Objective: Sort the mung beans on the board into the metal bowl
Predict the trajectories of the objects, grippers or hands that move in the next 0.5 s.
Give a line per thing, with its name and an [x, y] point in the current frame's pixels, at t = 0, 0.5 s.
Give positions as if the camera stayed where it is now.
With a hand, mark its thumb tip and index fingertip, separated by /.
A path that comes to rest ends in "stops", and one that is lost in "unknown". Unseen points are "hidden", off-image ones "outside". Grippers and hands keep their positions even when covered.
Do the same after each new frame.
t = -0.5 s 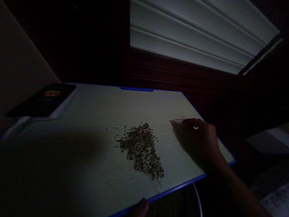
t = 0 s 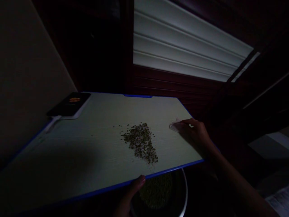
small clear plastic scraper: [175, 126] [157, 122]
right hand: [182, 126]/[182, 122] [163, 118]/[163, 112]

